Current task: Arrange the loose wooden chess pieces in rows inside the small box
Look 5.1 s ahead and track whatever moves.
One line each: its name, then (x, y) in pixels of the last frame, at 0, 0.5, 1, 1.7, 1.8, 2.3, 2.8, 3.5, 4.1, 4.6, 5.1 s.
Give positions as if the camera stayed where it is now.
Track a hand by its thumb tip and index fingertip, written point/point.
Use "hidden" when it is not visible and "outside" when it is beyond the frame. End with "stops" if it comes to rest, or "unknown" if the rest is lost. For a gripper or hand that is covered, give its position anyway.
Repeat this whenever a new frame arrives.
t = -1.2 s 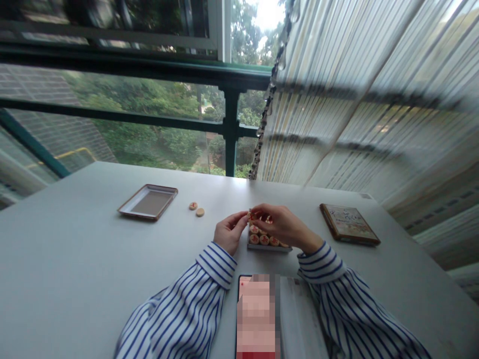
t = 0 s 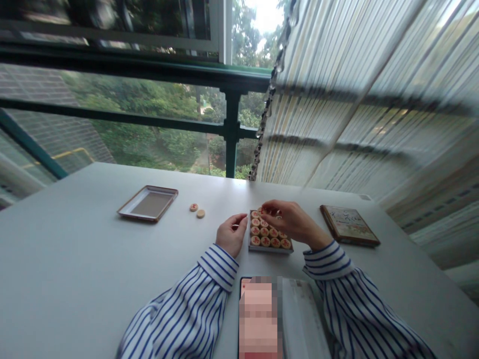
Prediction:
round wooden chess piece: (263, 211) (265, 202) (271, 204) (267, 208) (267, 209) (266, 214) stops
right hand: (263, 215)/(261, 212) (268, 204)/(265, 202) (273, 205)/(270, 204) (269, 210)/(266, 209) (268, 211)/(266, 211) (267, 215)/(267, 214) stops

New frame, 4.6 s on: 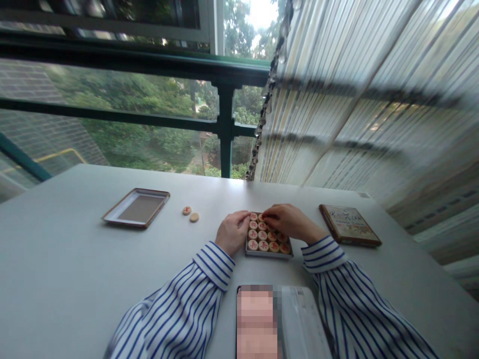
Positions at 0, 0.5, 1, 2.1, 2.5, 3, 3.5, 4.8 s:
left hand: (249, 218)/(253, 214) (251, 219)/(254, 215) (251, 220)/(254, 214) (251, 219)/(255, 215) (249, 217)/(251, 211) (247, 216)/(248, 212) (243, 212)/(244, 210) (185, 211)/(187, 203)
right hand: (266, 219)/(262, 219) (266, 218)/(262, 218) (266, 218)/(261, 218) (266, 218)/(260, 218) (270, 210)/(266, 209) (272, 204)/(267, 203) (268, 205)/(263, 206) (215, 216)/(214, 219)

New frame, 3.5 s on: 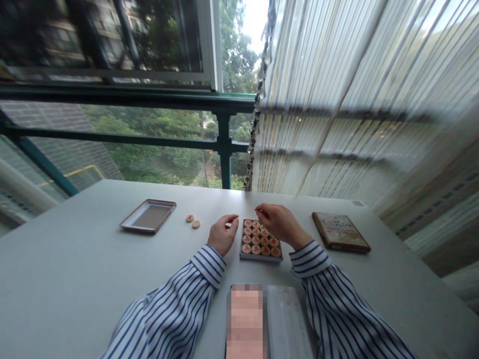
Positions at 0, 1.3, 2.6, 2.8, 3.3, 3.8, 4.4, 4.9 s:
round wooden chess piece: (190, 218) (190, 218) (188, 215) (188, 213) (196, 214) (205, 218) (218, 222) (239, 211)
left hand: (238, 219)/(239, 217) (188, 219)/(190, 212) (191, 216)/(192, 212) (192, 215)/(192, 211) (200, 217)/(197, 211) (208, 222)/(206, 216) (220, 225)/(217, 218) (240, 217)/(238, 206)
right hand: (259, 212)/(256, 213) (213, 222)/(213, 225) (217, 224)/(214, 223) (220, 223)/(218, 223) (234, 223)/(231, 222) (243, 225)/(239, 222) (252, 223)/(248, 223) (258, 217)/(252, 216)

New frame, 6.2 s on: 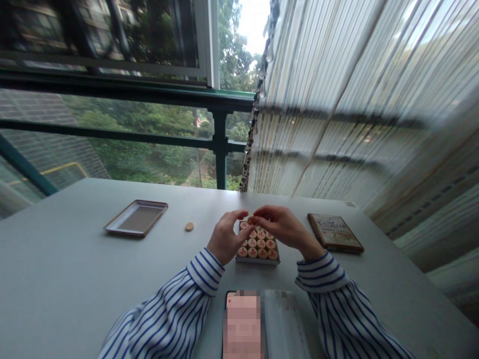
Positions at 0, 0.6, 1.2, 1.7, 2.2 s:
left hand: (252, 227)/(248, 213) (252, 221)/(252, 219) (254, 223)/(254, 222) (251, 221)/(250, 222) (251, 220)/(250, 222)

